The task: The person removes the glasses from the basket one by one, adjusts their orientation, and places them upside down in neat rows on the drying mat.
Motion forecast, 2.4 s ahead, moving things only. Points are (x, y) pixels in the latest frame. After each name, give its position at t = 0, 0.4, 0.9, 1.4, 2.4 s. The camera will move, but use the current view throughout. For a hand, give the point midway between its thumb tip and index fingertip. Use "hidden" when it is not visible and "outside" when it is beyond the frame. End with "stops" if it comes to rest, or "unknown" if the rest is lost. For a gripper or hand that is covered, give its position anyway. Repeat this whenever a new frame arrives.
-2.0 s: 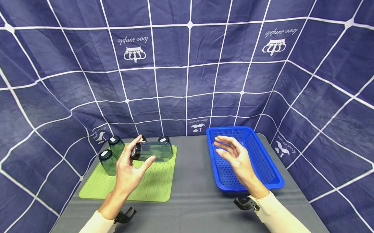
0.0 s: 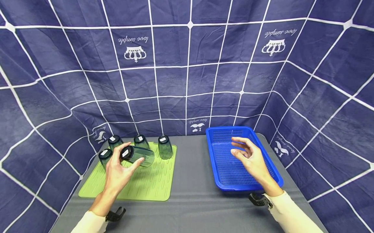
right hand: (232, 146) (234, 146) (234, 147) (231, 148) (228, 153)

